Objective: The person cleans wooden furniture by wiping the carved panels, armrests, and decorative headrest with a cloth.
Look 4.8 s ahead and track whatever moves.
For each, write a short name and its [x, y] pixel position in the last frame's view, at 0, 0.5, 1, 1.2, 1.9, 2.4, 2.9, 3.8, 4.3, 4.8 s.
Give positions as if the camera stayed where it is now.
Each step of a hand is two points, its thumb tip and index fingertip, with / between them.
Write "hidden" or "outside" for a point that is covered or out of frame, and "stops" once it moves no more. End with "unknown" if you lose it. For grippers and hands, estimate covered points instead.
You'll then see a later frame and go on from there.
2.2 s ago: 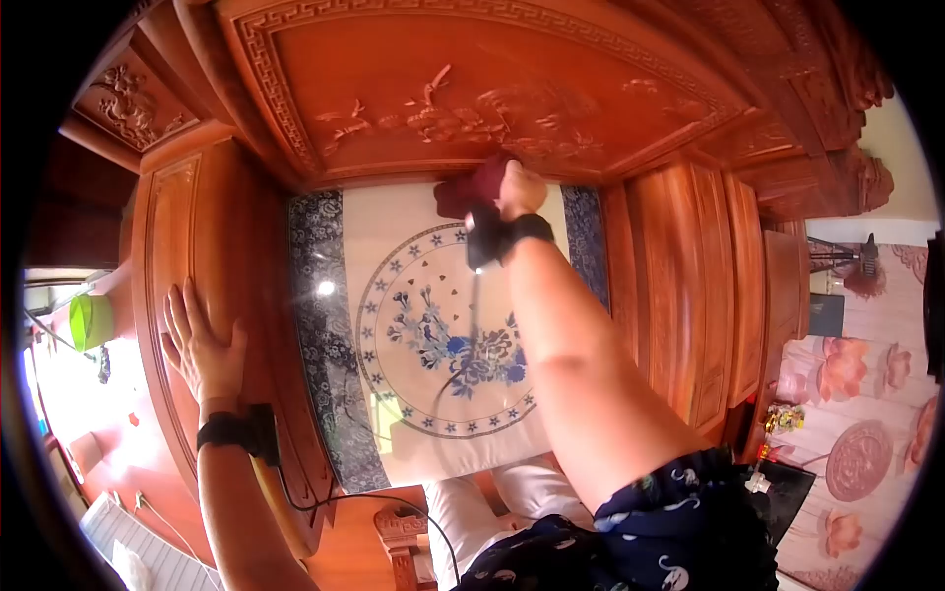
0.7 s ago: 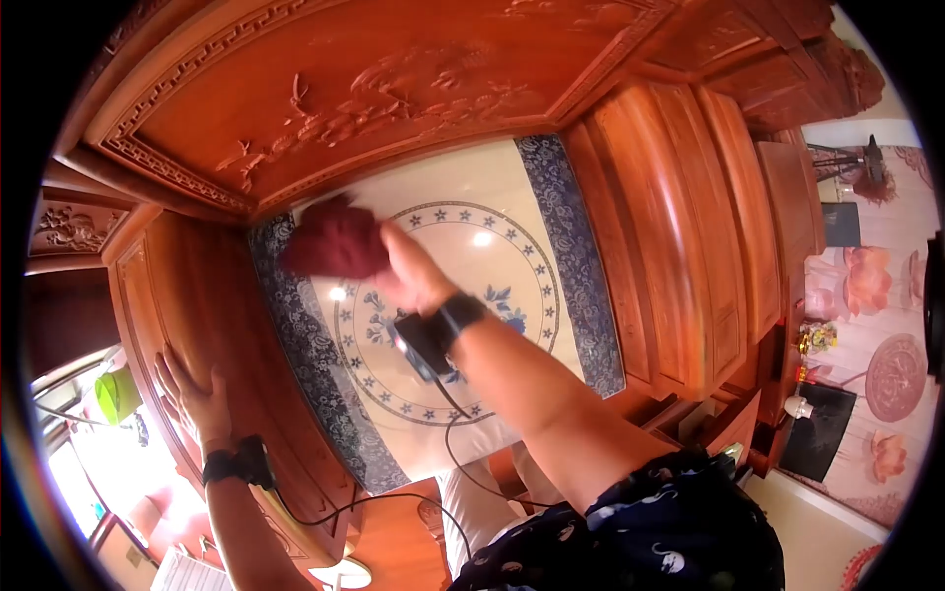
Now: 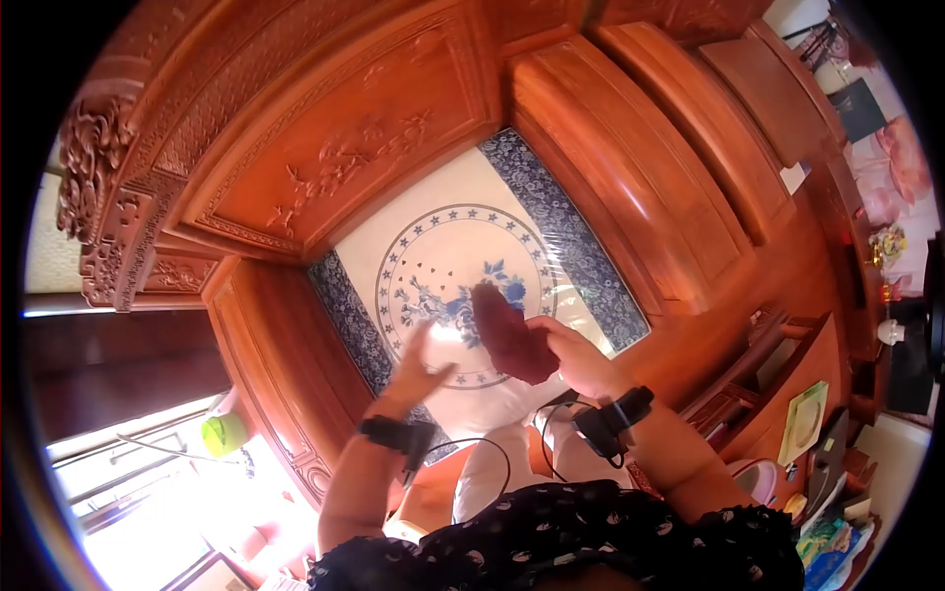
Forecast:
maroon cleaning cloth: [511, 335] [674, 388] [635, 308] [577, 264] [417, 206] [433, 183] [439, 165] [439, 159] [436, 168] [438, 168]
left hand: [451, 368]/[431, 321] [649, 407]/[650, 371] [603, 292]/[596, 281] [550, 244]/[554, 232] [399, 184]/[410, 178] [403, 155]/[413, 153] [408, 148]/[417, 142] [411, 142]/[418, 147] stops
right hand: [544, 340]/[520, 330] [717, 368]/[700, 356] [703, 316]/[689, 295] [639, 285]/[626, 262] [455, 201]/[456, 190] [484, 224]/[476, 224] [496, 226]/[487, 228] [509, 246]/[499, 244] [501, 245]/[492, 244] [512, 251]/[502, 251]

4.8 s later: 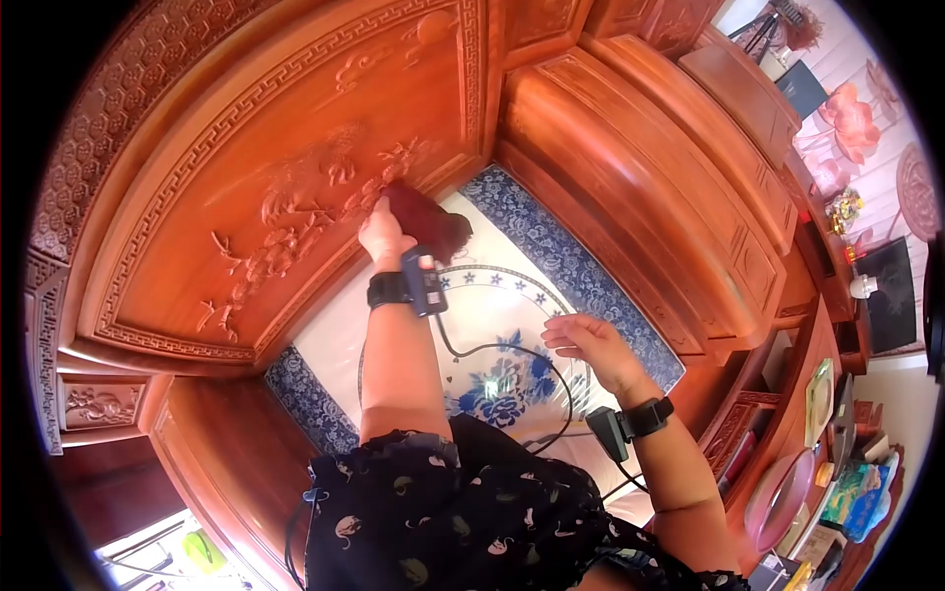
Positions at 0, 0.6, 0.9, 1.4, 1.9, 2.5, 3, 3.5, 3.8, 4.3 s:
maroon cleaning cloth: [425, 222] [439, 198] [442, 196] [443, 201] [450, 219] [402, 260] [410, 262] stops
left hand: [384, 198]/[392, 199] [431, 201]/[435, 172] [405, 170]/[414, 178] [414, 174]/[429, 163] [423, 200]/[419, 211] [352, 244]/[350, 248] [367, 252]/[363, 243] [376, 262]/[371, 249] [375, 246]/[371, 242] [383, 255]/[377, 242]
right hand: [565, 326]/[549, 327] [569, 334]/[551, 337] [564, 331]/[547, 334] [575, 341]/[559, 343] [579, 352]/[563, 352] [584, 361]/[570, 360] [587, 358]/[572, 358] [587, 360]/[571, 360] [577, 354]/[562, 355] [587, 362]/[572, 362]

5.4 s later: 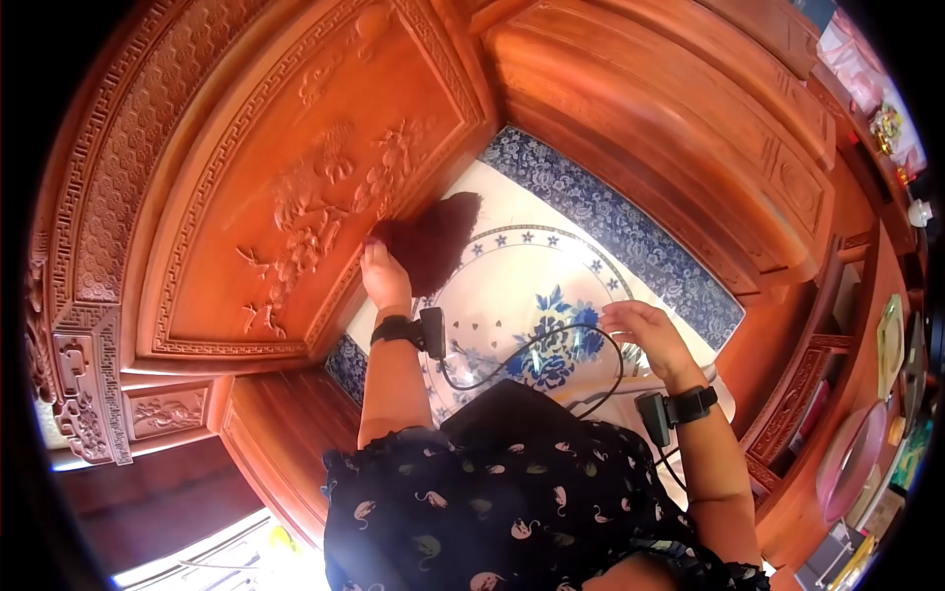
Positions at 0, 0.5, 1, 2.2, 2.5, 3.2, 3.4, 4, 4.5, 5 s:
maroon cleaning cloth: [430, 242] [430, 241] [451, 209] [453, 217] [453, 210] stops
left hand: [385, 252]/[385, 243] [385, 252]/[383, 240] [431, 191]/[421, 179] [418, 205]/[418, 189] [418, 197]/[419, 180] [429, 194]/[427, 181] [434, 185]/[434, 171] stops
right hand: [620, 311]/[605, 312] [617, 309]/[603, 311] [615, 306]/[600, 307] [623, 309]/[607, 310] [617, 312]/[602, 314] [632, 319]/[617, 321] stops

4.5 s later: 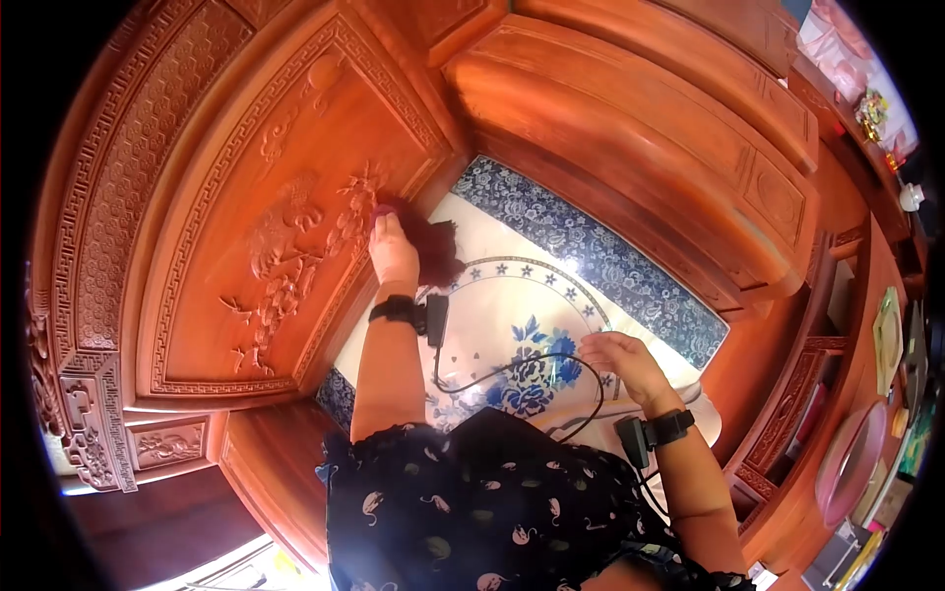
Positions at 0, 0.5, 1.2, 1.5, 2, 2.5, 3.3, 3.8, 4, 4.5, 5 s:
maroon cleaning cloth: [427, 244] [429, 243] [425, 251] [425, 251] [425, 249] [450, 216] [450, 220] [422, 260] [420, 263] [444, 226] [448, 232]
left hand: [397, 233]/[395, 216] [399, 227]/[399, 212] [390, 239]/[390, 224] [391, 253]/[389, 235] [393, 255]/[393, 235] [428, 193]/[427, 177] [426, 198]/[422, 179] [384, 270]/[378, 245] [383, 284]/[376, 261] [422, 211]/[418, 187] [422, 214]/[414, 192]
right hand: [598, 341]/[585, 343] [604, 344]/[590, 345] [597, 343]/[583, 346] [602, 344]/[589, 346] [600, 345]/[587, 347] [607, 342]/[594, 345] [608, 339]/[594, 343] [626, 351]/[613, 350] [634, 353]/[619, 350] stops

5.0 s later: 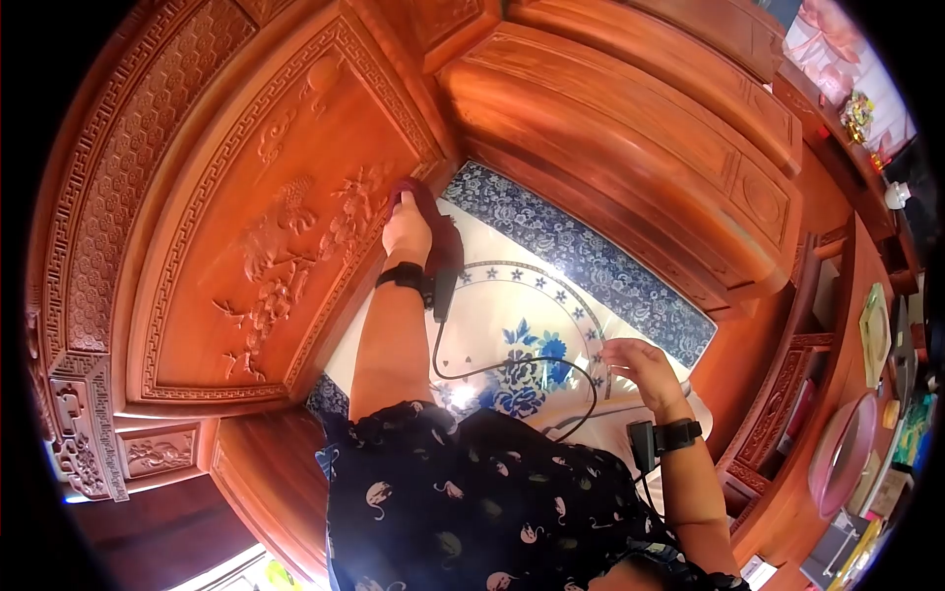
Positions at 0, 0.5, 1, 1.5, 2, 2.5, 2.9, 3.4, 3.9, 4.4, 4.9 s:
maroon cleaning cloth: [440, 236] [407, 272] [418, 250] [417, 259] [408, 257] [402, 263] [413, 265] [410, 250] [410, 256] [401, 279] [413, 248]
left hand: [414, 218]/[406, 197] [368, 291]/[361, 266] [388, 249]/[378, 223] [385, 267]/[379, 249] [376, 269]/[365, 242] [360, 252]/[359, 243] [380, 282]/[377, 262] [383, 251]/[370, 228] [372, 243]/[366, 231] [362, 299]/[356, 290] [374, 241]/[370, 236]
right hand: [625, 346]/[610, 345] [629, 356]/[614, 356] [625, 355]/[611, 354] [630, 366]/[616, 364] [622, 361]/[607, 361] stops

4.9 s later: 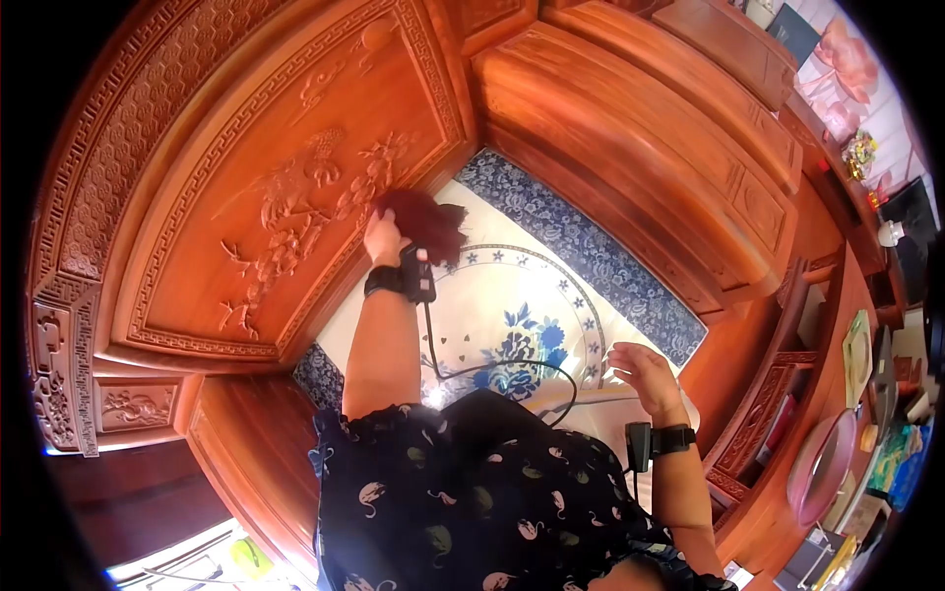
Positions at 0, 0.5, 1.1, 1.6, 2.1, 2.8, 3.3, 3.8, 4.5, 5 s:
maroon cleaning cloth: [424, 223] [412, 236] [515, 210] [554, 218] [434, 100] [452, 122] [475, 182] [475, 174] [714, 347] [780, 372]
left hand: [387, 211]/[382, 206] [366, 227]/[358, 221] [495, 200]/[514, 186] [519, 156]/[526, 146] [422, 66]/[392, 51] [429, 104]/[417, 89] [464, 176]/[450, 167] [456, 149]/[463, 138] [753, 328]/[765, 296] [755, 344]/[751, 340]
right hand: [632, 350]/[617, 348] [623, 351]/[609, 348] [627, 346]/[627, 321] [583, 258]/[590, 232] [605, 280]/[599, 274] [617, 291]/[609, 288] [641, 306]/[631, 303] [656, 334]/[650, 316] [706, 374]/[708, 337] [812, 402]/[807, 363]

